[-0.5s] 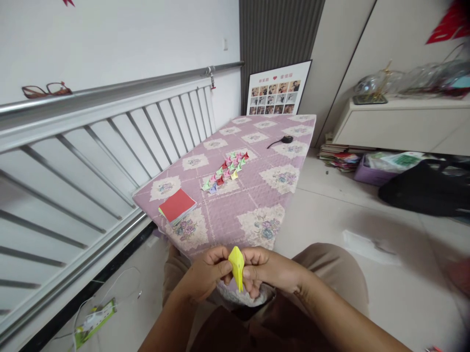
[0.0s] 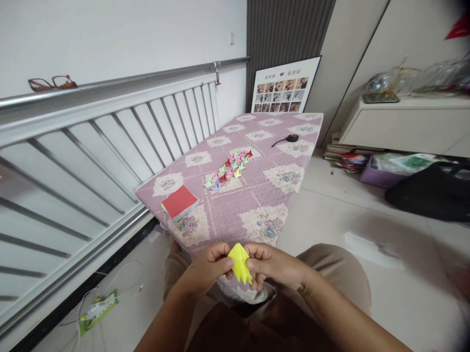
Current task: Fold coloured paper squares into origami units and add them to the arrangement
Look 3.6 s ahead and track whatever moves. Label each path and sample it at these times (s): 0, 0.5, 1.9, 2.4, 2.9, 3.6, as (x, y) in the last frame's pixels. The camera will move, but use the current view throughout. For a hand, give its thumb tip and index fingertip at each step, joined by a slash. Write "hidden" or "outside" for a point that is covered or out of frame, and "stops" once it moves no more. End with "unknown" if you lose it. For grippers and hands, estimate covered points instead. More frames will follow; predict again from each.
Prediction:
yellow origami paper: (239, 263) (235, 261) (228, 268) (232, 262) (232, 248) (232, 253)
left hand: (235, 260)/(232, 262) (233, 263)/(232, 262) (229, 274)/(227, 266) (228, 263)/(229, 265) (231, 257)/(229, 252) (233, 260)/(234, 258)
right hand: (245, 263)/(242, 266) (236, 262)/(235, 255) (234, 272)/(233, 265) (236, 268)/(238, 273) (235, 251)/(238, 256) (235, 252)/(235, 248)

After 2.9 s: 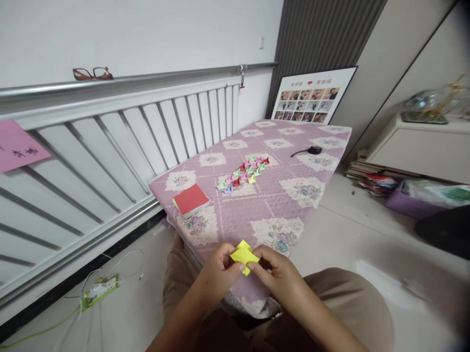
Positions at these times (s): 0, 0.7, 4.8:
right hand: (249, 261)/(251, 266) (249, 262)/(247, 257) (180, 312)/(184, 320)

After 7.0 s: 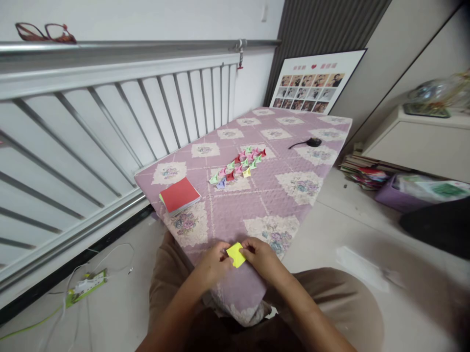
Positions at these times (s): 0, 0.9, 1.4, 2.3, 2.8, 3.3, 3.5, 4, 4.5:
left hand: (229, 260)/(231, 247) (229, 253)/(231, 253) (229, 255)/(230, 256) (226, 265)/(232, 262) (228, 276)/(237, 264) (228, 255)/(226, 249) (231, 258)/(228, 249) (230, 260)/(230, 249) (228, 262)/(229, 262)
right hand: (243, 250)/(243, 253) (241, 252)/(241, 254) (240, 255)/(243, 260) (244, 267)/(237, 264) (243, 267)/(239, 262) (242, 258)/(245, 251) (242, 259)/(243, 251) (242, 259)/(243, 256) (243, 261)/(242, 263)

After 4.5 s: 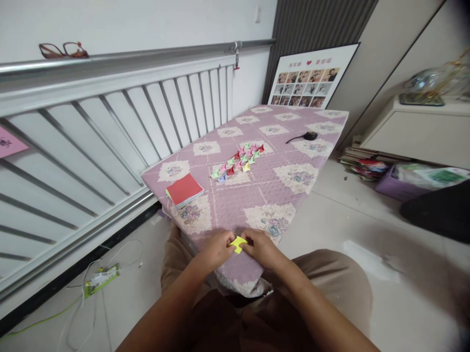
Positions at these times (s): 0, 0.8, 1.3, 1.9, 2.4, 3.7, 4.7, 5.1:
yellow origami paper: (238, 243) (236, 251) (235, 248) (234, 249) (236, 249) (231, 237) (234, 254) (235, 253)
left hand: (232, 245)/(232, 245) (229, 257)/(228, 258) (227, 252)/(226, 256) (228, 251)/(229, 249) (227, 265)/(236, 254) (232, 241)/(234, 234) (235, 261)/(237, 250) (235, 261)/(232, 264)
right hand: (244, 243)/(243, 244) (241, 254)/(241, 254) (241, 248)/(243, 251) (239, 245)/(244, 250) (240, 245)/(245, 251) (238, 238)/(236, 240) (238, 259)/(238, 262) (238, 256)/(240, 263)

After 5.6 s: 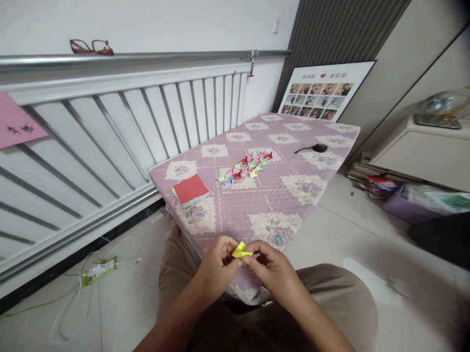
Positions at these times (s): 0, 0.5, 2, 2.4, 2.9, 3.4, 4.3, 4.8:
yellow origami paper: (241, 251) (240, 248) (240, 254) (246, 258) (252, 274) (252, 267) (245, 247) (245, 247)
left hand: (243, 261)/(238, 249) (241, 257)/(240, 260) (239, 259)/(240, 265) (243, 263)/(244, 274) (248, 268)/(247, 270) (247, 263)/(250, 265) (239, 244)/(242, 245) (239, 243)/(241, 246)
right hand: (243, 256)/(243, 256) (243, 254)/(244, 262) (243, 245)/(249, 258) (248, 247)/(254, 262) (266, 259)/(262, 276) (258, 267)/(257, 266) (250, 246)/(246, 243) (251, 244)/(247, 245)

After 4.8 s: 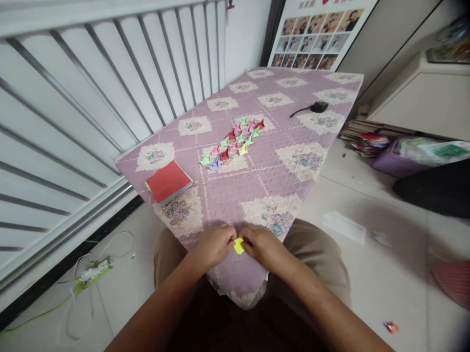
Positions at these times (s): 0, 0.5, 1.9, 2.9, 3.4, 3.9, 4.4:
left hand: (231, 241)/(234, 244) (233, 242)/(233, 245) (234, 246)/(234, 241) (236, 260)/(235, 261) (232, 257)/(233, 261) (233, 254)/(229, 257) (235, 250)/(227, 251)
right hand: (245, 241)/(241, 243) (243, 241)/(244, 246) (243, 248)/(244, 243) (244, 259)/(244, 261) (244, 254)/(246, 256) (243, 250)/(251, 257) (242, 246)/(250, 251)

